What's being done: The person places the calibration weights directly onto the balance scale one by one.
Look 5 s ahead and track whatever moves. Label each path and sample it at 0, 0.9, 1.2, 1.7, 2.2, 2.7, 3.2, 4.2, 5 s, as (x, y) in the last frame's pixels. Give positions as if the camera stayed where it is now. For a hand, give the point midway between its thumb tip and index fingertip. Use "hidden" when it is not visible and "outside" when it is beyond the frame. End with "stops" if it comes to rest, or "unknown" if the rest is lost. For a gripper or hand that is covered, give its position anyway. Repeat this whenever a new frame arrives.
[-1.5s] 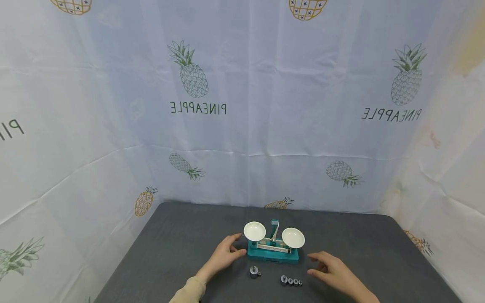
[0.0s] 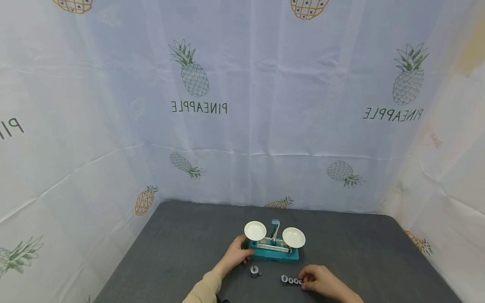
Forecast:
smallest silver calibration weight: (301, 283) (301, 281) (302, 280) (303, 273) (301, 260) (296, 241) (290, 234) stops
right hand: (302, 290) (302, 288) (304, 288) (304, 281) (303, 265) (298, 245) (290, 238) (288, 237) (295, 241)

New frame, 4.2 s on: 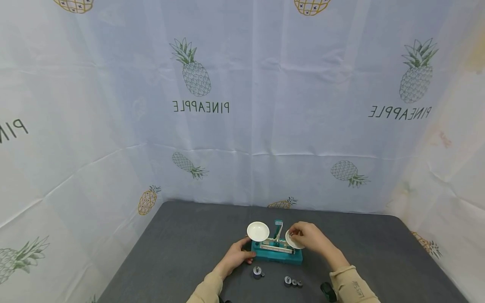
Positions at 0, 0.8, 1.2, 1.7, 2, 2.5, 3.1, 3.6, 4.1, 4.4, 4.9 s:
small silver calibration weight: (299, 284) (299, 284) (299, 284) (299, 284) (299, 284) (300, 283) (301, 283) (303, 261) (299, 242) (293, 238) (292, 239)
right hand: (291, 238) (298, 242) (301, 255) (302, 275) (301, 283) (300, 290) (302, 290) (304, 265) (299, 246) (293, 243) (291, 243)

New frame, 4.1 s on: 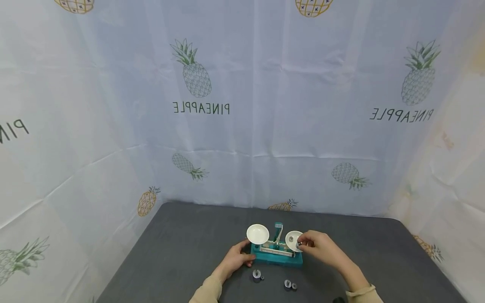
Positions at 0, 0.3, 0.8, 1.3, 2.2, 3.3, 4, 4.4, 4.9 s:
right hand: (299, 249) (293, 245) (291, 245) (293, 245) (299, 254) (296, 285) (295, 292) (296, 294) (298, 289)

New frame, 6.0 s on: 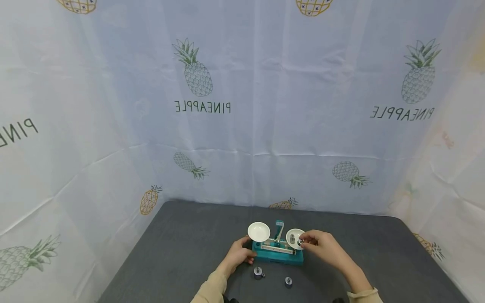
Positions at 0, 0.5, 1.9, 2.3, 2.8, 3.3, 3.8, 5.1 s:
right hand: (301, 246) (299, 239) (299, 239) (300, 240) (299, 243) (295, 256) (292, 268) (289, 288)

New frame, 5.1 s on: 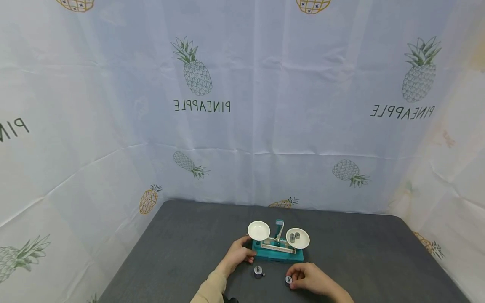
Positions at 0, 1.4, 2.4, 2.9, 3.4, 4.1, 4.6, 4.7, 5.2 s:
medium silver calibration weight: (289, 279) (303, 248) (302, 237) (301, 238) stops
right hand: (289, 287) (304, 252) (302, 241) (301, 243) (300, 243) (304, 239) (310, 239) (312, 240) (308, 252)

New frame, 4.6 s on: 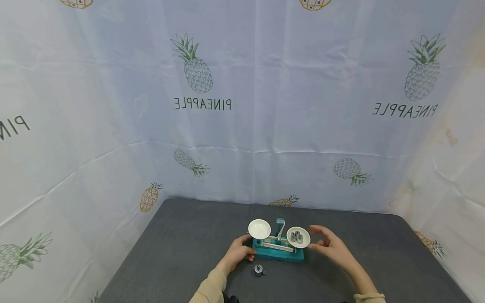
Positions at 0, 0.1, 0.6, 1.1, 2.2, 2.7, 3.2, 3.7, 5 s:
left hand: (255, 247) (255, 247) (256, 247) (255, 247) (256, 247) (253, 247) (254, 256) (259, 272) (257, 273)
right hand: (311, 238) (313, 239) (309, 250) (305, 252) stops

